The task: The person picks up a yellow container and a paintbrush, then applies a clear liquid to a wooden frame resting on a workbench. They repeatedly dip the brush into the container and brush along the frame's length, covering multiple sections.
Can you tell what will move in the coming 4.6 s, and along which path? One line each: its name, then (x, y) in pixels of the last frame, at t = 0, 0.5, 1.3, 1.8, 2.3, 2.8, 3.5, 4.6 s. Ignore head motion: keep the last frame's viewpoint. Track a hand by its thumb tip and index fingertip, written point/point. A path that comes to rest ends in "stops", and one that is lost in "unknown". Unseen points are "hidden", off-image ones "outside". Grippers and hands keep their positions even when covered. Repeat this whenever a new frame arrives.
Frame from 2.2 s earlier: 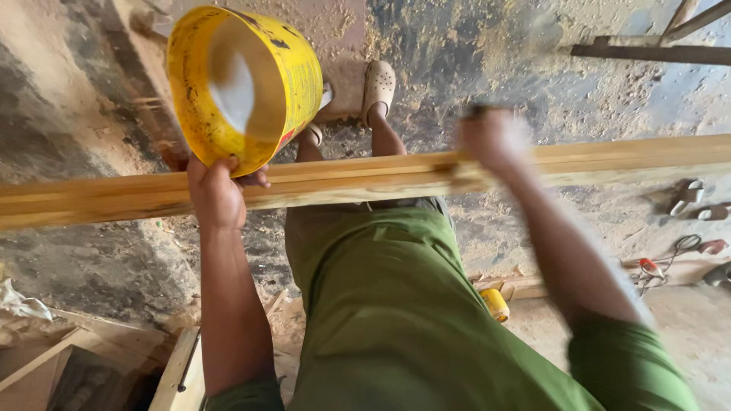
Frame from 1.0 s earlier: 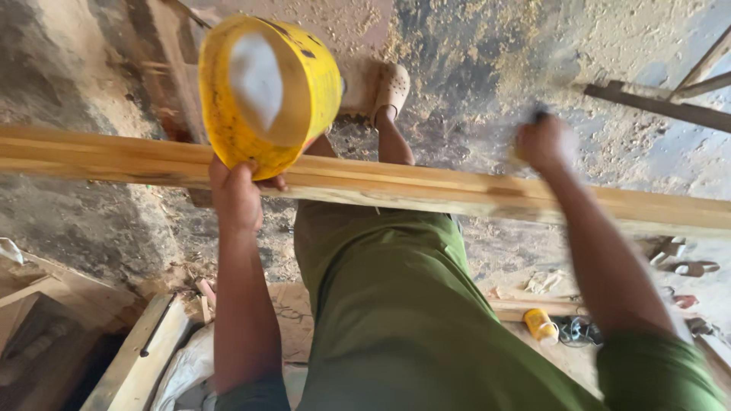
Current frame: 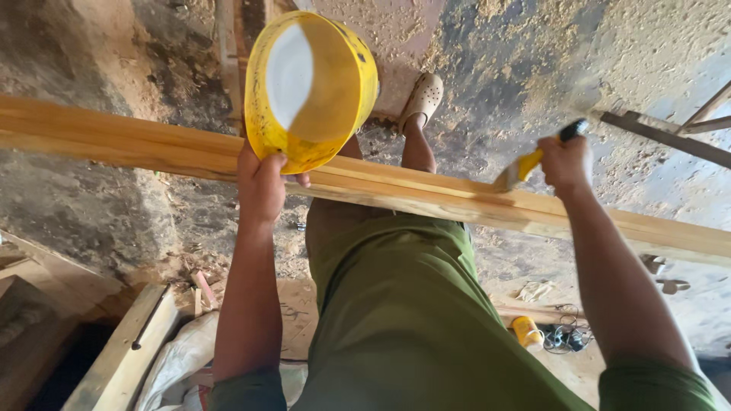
yellow plastic container: (310, 89) (267, 83) (288, 88) (376, 81) (447, 99) (536, 114) (564, 118) (388, 136)
yellow paintbrush with black-tipped handle: (537, 158) (387, 117) (413, 140) (520, 165) (679, 190) (644, 137) (678, 166) (592, 198)
left hand: (280, 152)/(285, 127) (247, 154)/(252, 133) (263, 152)/(268, 132) (336, 138)/(345, 119) (400, 143)/(414, 124) (473, 138)/(479, 89) (497, 138)/(501, 82) (355, 185)/(360, 158)
right hand: (531, 138)/(535, 147) (397, 103)/(405, 106) (422, 124)/(427, 132) (535, 153)/(536, 167) (697, 178)/(693, 192) (641, 135)/(647, 133) (714, 176)/(708, 178) (592, 184)/(591, 196)

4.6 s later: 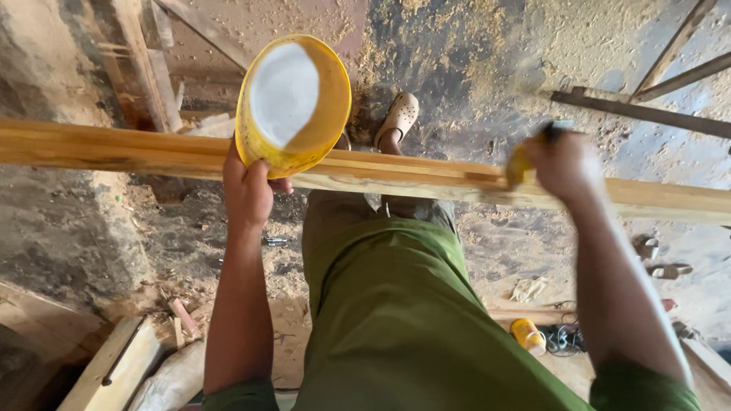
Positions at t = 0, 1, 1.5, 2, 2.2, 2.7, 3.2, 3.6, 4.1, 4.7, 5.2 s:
yellow plastic container: (292, 105) (239, 102) (213, 86) (174, 93) (154, 101) (141, 100) (161, 92) (211, 81) (301, 50) (300, 52) (278, 53)
yellow paintbrush with black-tipped handle: (525, 158) (402, 118) (435, 114) (315, 110) (352, 86) (398, 108) (390, 116) (456, 144) (417, 116) (453, 119) (504, 131)
left hand: (264, 159)/(267, 131) (221, 167)/(227, 149) (197, 159)/(205, 141) (165, 170)/(172, 151) (145, 177)/(155, 157) (138, 175)/(146, 154) (153, 168)/(164, 149) (198, 153)/(209, 138) (265, 120)/(280, 106) (264, 119)/(275, 103) (245, 112)/(257, 92)
right hand: (522, 143)/(525, 156) (415, 105)/(418, 112) (430, 93)/(432, 101) (319, 91)/(323, 104) (347, 71)/(348, 74) (391, 89)/(394, 96) (381, 102)/(382, 106) (456, 125)/(461, 130) (435, 105)/(435, 115) (458, 98)/(467, 101) (498, 110)/(507, 118)

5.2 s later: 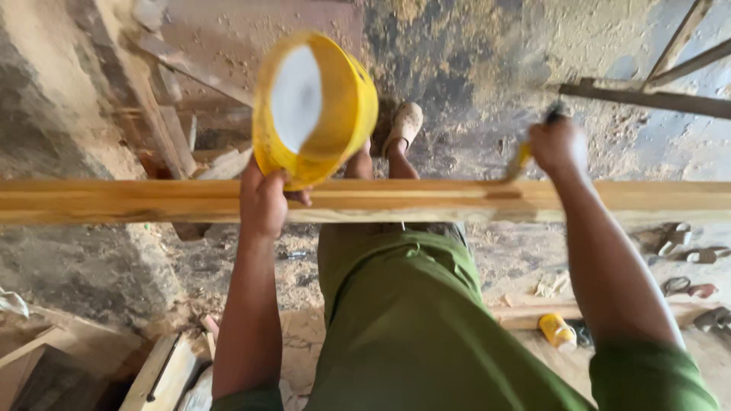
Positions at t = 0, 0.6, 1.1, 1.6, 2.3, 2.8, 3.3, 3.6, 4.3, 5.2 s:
yellow plastic container: (313, 108) (360, 111) (454, 100) (505, 99) (565, 104) (561, 102) (574, 106) (542, 123) (498, 112) (514, 112)
yellow paintbrush with black-tipped handle: (528, 148) (566, 159) (600, 151) (636, 130) (644, 97) (674, 114) (641, 189) (632, 183) (568, 159) (712, 169)
left hand: (285, 166)/(294, 145) (321, 156)/(331, 134) (413, 139)/(424, 124) (469, 146)/(477, 136) (509, 135)/(497, 86) (505, 129)/(501, 79) (508, 134)/(515, 83) (483, 148)/(488, 100) (443, 153)/(456, 102) (470, 155)/(480, 116)
right hand: (521, 129)/(530, 135) (573, 138)/(574, 147) (610, 131)/(614, 139) (655, 115)/(653, 119) (655, 91)/(656, 90) outside/(717, 110) (668, 177)/(659, 183) (649, 168)/(649, 171) (576, 142)/(580, 154) (707, 151)/(708, 166)

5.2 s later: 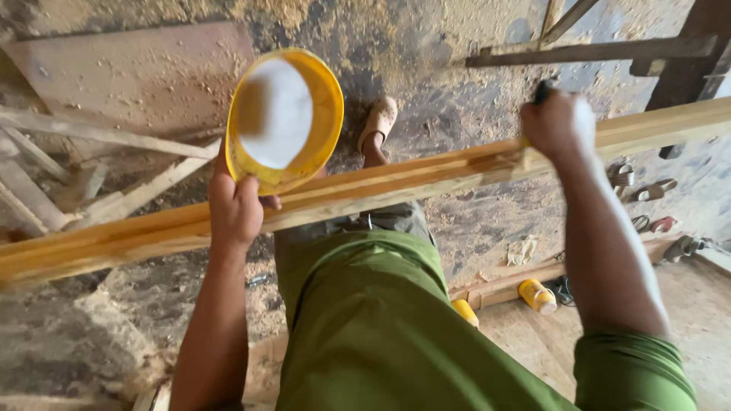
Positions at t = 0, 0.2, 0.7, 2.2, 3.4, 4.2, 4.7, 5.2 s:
yellow plastic container: (284, 120) (297, 112) (351, 105) (227, 120) (250, 100) (347, 85) (344, 101) (339, 107)
yellow paintbrush with black-tipped handle: (535, 123) (434, 132) (565, 122) (511, 124) (511, 140) (578, 132) (444, 133) (638, 111)
left hand: (251, 173)/(248, 132) (272, 166)/(280, 145) (329, 164)/(332, 144) (215, 184)/(216, 164) (235, 169)/(242, 148) (324, 150)/(334, 138) (335, 173)/(343, 159) (330, 178)/(336, 162)
right hand: (523, 107)/(532, 121) (445, 115)/(453, 127) (565, 99)/(579, 108) (504, 107)/(512, 116) (510, 118)/(515, 134) (593, 102)/(598, 99) (451, 119)/(457, 132) (644, 85)/(659, 96)

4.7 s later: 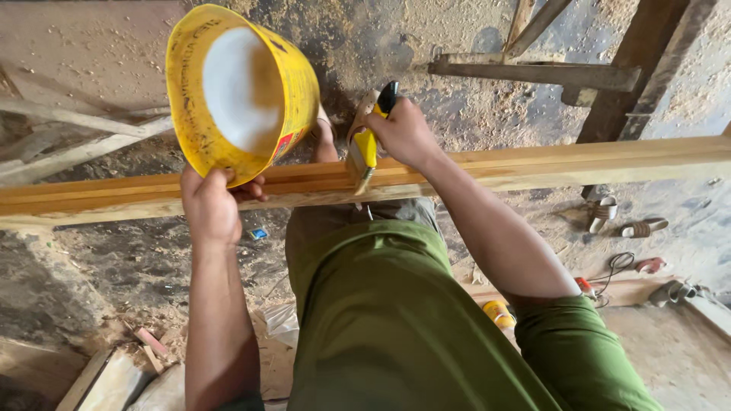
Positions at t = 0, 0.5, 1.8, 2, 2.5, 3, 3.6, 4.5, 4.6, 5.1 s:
yellow plastic container: (241, 94) (239, 100) (280, 98) (328, 102) (334, 101) (346, 78) (426, 93) (459, 78) (461, 79) (472, 76)
yellow paintbrush with black-tipped handle: (369, 139) (573, 138) (532, 136) (566, 133) (555, 119) (450, 125) (569, 86) (585, 72) (590, 72) (592, 122)
left hand: (227, 167)/(239, 153) (225, 171)/(235, 156) (248, 155)/(256, 131) (287, 153)/(297, 126) (304, 158)/(309, 138) (320, 145)/(330, 129) (380, 138)/(377, 89) (408, 121)/(387, 75) (408, 122)/(388, 77) (413, 122)/(405, 73)
right hand: (376, 126)/(384, 139) (579, 112)/(594, 125) (542, 116)/(549, 129) (575, 109)/(581, 123) (548, 89)/(558, 100) (453, 111)/(458, 117) (577, 92)/(584, 81) (626, 60)/(620, 65) (619, 59)/(609, 70) (634, 105)/(620, 112)

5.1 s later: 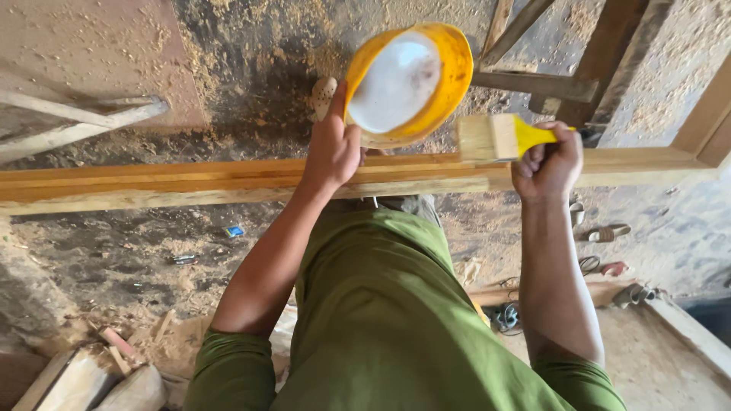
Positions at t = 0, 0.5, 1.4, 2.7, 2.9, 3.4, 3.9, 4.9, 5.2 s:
yellow plastic container: (408, 86) (366, 92) (307, 88) (394, 77) (430, 80) (454, 85) (422, 98) (361, 91) (366, 91)
yellow paintbrush with black-tipped handle: (525, 137) (533, 142) (571, 133) (561, 125) (719, 124) (645, 126) (571, 110) (548, 127) (625, 134)
left hand: (350, 127)/(345, 78) (311, 134)/(304, 85) (259, 134)/(257, 82) (358, 131)/(364, 106) (389, 133)/(397, 105) (417, 136)/(427, 116) (389, 155)/(394, 130) (326, 142)/(332, 113) (328, 141)/(336, 113)
right hand: (562, 123)/(549, 129) (540, 125)/(539, 131) (572, 112)/(570, 113) (564, 114)/(567, 125) (721, 103)/(728, 114) (660, 109)/(661, 114) (581, 90)/(584, 91) (553, 111)/(560, 121) (628, 121)/(640, 126)

